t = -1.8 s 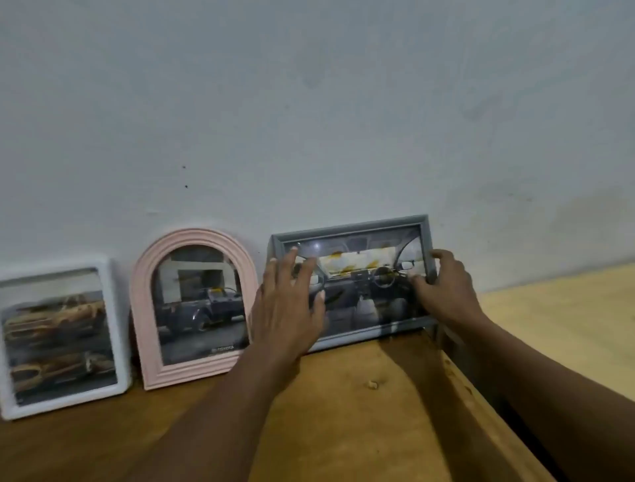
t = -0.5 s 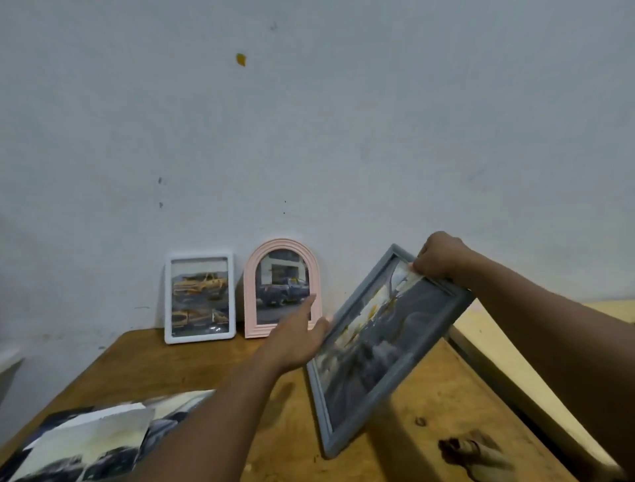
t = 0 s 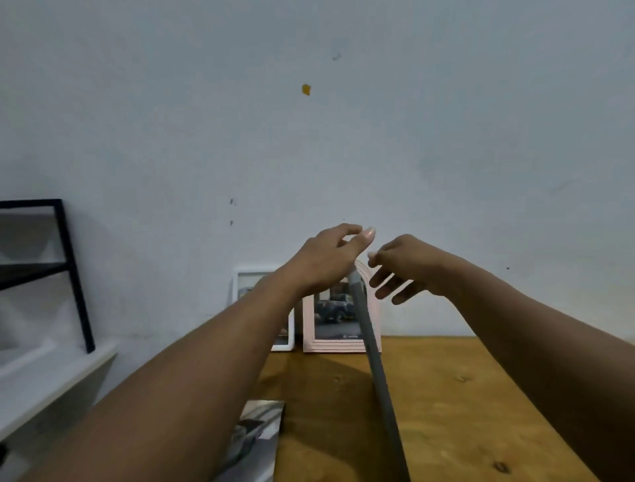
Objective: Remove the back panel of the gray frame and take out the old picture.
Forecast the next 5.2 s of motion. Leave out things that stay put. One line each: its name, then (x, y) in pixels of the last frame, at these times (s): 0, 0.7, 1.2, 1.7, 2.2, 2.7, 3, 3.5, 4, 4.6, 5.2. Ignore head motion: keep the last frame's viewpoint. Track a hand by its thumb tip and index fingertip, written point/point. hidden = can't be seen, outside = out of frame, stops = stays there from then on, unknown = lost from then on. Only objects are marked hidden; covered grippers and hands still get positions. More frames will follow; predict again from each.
gray picture frame: (382, 383) (401, 416) (399, 406) (394, 397) (399, 392) (399, 393) (397, 399) (395, 397) (384, 389) (373, 398) (373, 398)
brown backing board: hidden (404, 401) (407, 396) (403, 390) (406, 370) (406, 373) (405, 374) (403, 373) (358, 318) (374, 353) outside
left hand: (370, 228)/(364, 224) (343, 377)/(332, 359) (323, 353)/(329, 358) (307, 340)/(316, 349) (308, 331)/(317, 339) (326, 323)/(336, 340) (316, 338)/(336, 360) (328, 413)/(329, 373) (325, 357)/(322, 340) (306, 338)/(296, 311) outside
right hand: (370, 257)/(371, 268) (364, 407)/(383, 392) (328, 414)/(352, 380) (329, 404)/(338, 399) (342, 370)/(345, 365) (346, 375)/(353, 372) (349, 385)/(354, 379) (340, 370)/(342, 364) (351, 329)/(360, 329) (419, 353)/(441, 343) outside/(476, 473)

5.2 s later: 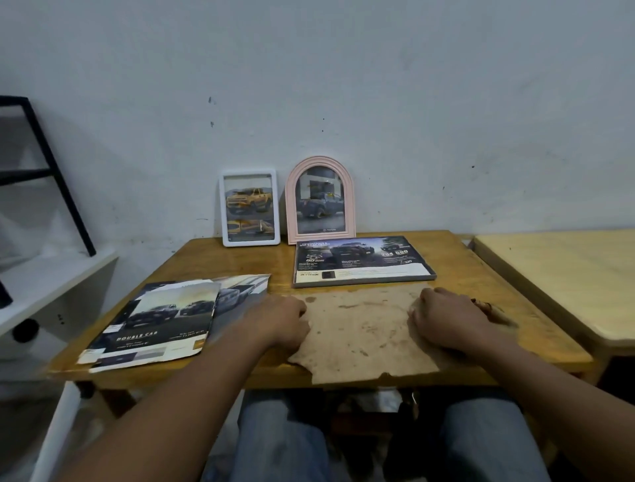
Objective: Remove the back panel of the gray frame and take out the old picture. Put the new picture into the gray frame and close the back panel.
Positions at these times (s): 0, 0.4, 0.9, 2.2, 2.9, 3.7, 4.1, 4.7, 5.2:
brown backing board: (362, 333) (370, 353) stops
purple car advertisement picture: (361, 259) (359, 254) (338, 260) (459, 258) (452, 260) stops
Hilux Travo truck picture: (236, 301) (236, 301) (236, 301) (236, 301) (236, 301) (230, 304) (234, 262) (334, 257) (327, 258)
left hand: (312, 319)/(305, 316) (327, 272)/(316, 257) (306, 267)/(297, 262) (429, 267)/(421, 263) (420, 264)/(411, 258) (220, 297)/(211, 283) (220, 290)/(218, 271) (299, 267)/(299, 261) (291, 258)/(285, 262)
right hand: (411, 305)/(422, 302) (407, 260)/(415, 263) (375, 267)/(393, 267) (439, 270)/(447, 262) (421, 256)/(427, 250) (235, 295)/(241, 270) (255, 235)/(241, 214) (376, 241)/(368, 229) (353, 256)/(358, 255)

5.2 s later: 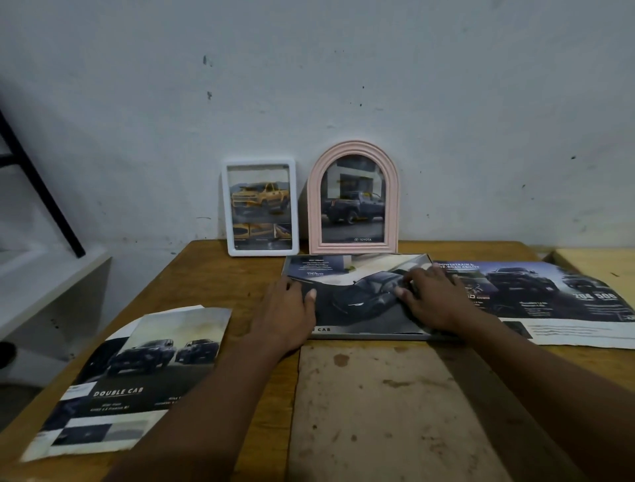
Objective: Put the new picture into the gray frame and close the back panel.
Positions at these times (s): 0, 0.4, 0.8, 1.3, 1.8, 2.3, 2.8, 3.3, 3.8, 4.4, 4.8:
brown backing board: (412, 412) (412, 412) (412, 412) (410, 400) (408, 393) (366, 306) (360, 305) (360, 302) stops
Hilux Travo truck picture: (363, 294) (364, 297) (365, 299) (371, 314) (371, 314) hidden hidden hidden hidden hidden hidden
left hand: (312, 288)/(304, 290) (314, 295)/(304, 284) (316, 297)/(306, 281) (348, 352)/(323, 315) (350, 404)/(347, 371) (323, 287)/(318, 274) (323, 282)/(319, 266) (317, 281)/(313, 275) (318, 286)/(311, 274) (316, 287)/(309, 273) (323, 288)/(308, 271)
right hand: (397, 287)/(402, 282) (401, 283)/(411, 279) (415, 284)/(421, 276) (503, 364)/(513, 344) (504, 388)/(503, 381) (423, 283)/(420, 286) (411, 283)/(412, 287) (407, 291)/(419, 287) (400, 293)/(413, 283) (423, 300)/(426, 282) (424, 291)/(435, 290)

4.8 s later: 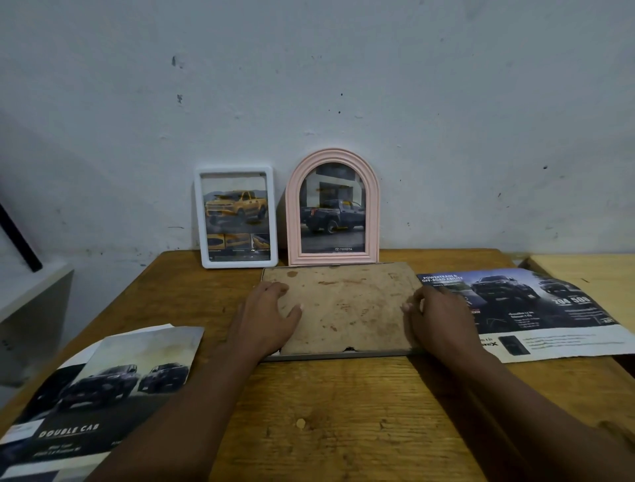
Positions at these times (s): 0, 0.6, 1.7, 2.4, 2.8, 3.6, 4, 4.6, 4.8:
gray picture frame: (340, 311) (340, 311) (340, 311) (339, 315) (388, 319) (410, 314) (331, 335) (348, 361) (353, 357)
brown backing board: (341, 308) (342, 308) (343, 309) (339, 311) (382, 304) hidden hidden hidden hidden
Hilux Travo truck picture: hidden hidden hidden hidden hidden (403, 289) (334, 325) (348, 355) (355, 352)
brown cloth: (617, 435) (617, 435) (617, 435) (617, 435) (617, 435) (617, 435) (617, 435) (617, 435) (594, 419)
left hand: (302, 302)/(287, 283) (301, 298)/(285, 285) (326, 295)/(301, 269) (293, 290)/(279, 282) (336, 311)/(311, 288) (347, 101)/(359, 122) (239, 253)/(242, 243) (304, 364)/(276, 317) (327, 372)/(300, 314)
right hand: (406, 303)/(416, 301) (406, 306)/(411, 312) (370, 283)/(381, 278) (404, 288)/(416, 283) (467, 259)/(462, 259) (390, 86)/(375, 138) (400, 321)/(408, 310) (420, 340)/(430, 323) (477, 369)/(479, 346)

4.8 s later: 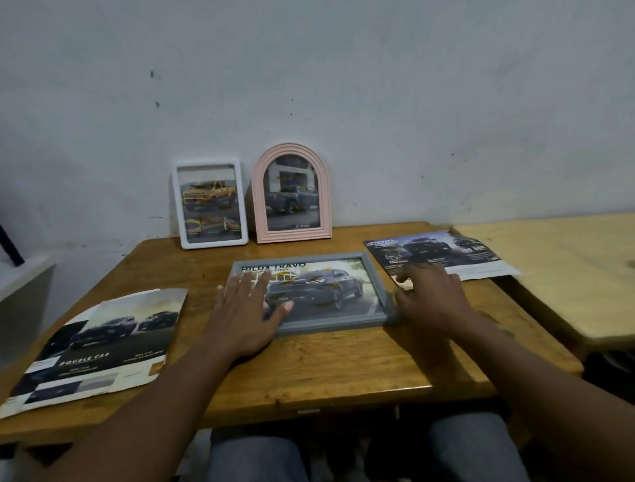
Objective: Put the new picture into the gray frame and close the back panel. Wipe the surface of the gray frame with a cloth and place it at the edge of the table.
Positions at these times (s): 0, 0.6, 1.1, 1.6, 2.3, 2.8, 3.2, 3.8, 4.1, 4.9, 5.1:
brown cloth: (471, 316) (438, 292) (314, 251) (252, 279) (257, 284) (262, 288) (345, 281) (270, 304) (339, 290) (358, 301) (371, 302)
left hand: (289, 299)/(268, 266) (337, 305)/(318, 264) (239, 273)/(230, 252) (244, 277)/(235, 243) (251, 276)/(237, 251) (241, 272)/(227, 247) (245, 275)/(234, 248) (241, 265)/(234, 250) (243, 268)/(238, 253) stops
right hand: (394, 287)/(397, 274) (438, 281)/(424, 281) (324, 258)/(320, 257) (259, 291)/(248, 284) (331, 279)/(334, 276) (279, 299)/(259, 289) (356, 287)/(354, 282) (282, 303)/(268, 295) (348, 294)/(347, 280) (378, 312)/(351, 301) (391, 304)/(365, 302)

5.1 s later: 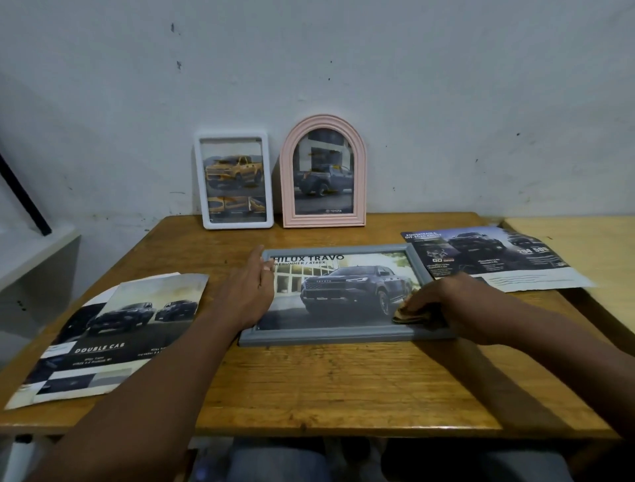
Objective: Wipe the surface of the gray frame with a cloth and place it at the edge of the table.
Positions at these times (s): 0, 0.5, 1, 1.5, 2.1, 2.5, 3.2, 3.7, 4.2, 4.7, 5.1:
brown cloth: (415, 312) (413, 222) (404, 271) (381, 327) (347, 350) hidden hidden (283, 254) (386, 254) (453, 279) (488, 338)
left hand: (270, 262)/(263, 243) (369, 277)/(360, 249) (362, 277)/(349, 251) (357, 267)/(346, 246) (358, 343)/(357, 299) (261, 324)/(263, 293) (281, 249)/(273, 225) (265, 244)/(252, 217) (294, 264)/(297, 250) (291, 260)/(288, 242) (279, 290)/(264, 260)
right hand: (434, 312)/(403, 307) (420, 233)/(408, 234) (415, 285)/(403, 281) (383, 338)/(368, 309) (386, 278)/(404, 262) (384, 288)/(403, 270) (374, 286)/(383, 272) (286, 254)/(280, 245) (396, 252)/(384, 250) (465, 268)/(461, 281) (450, 308)/(456, 310)

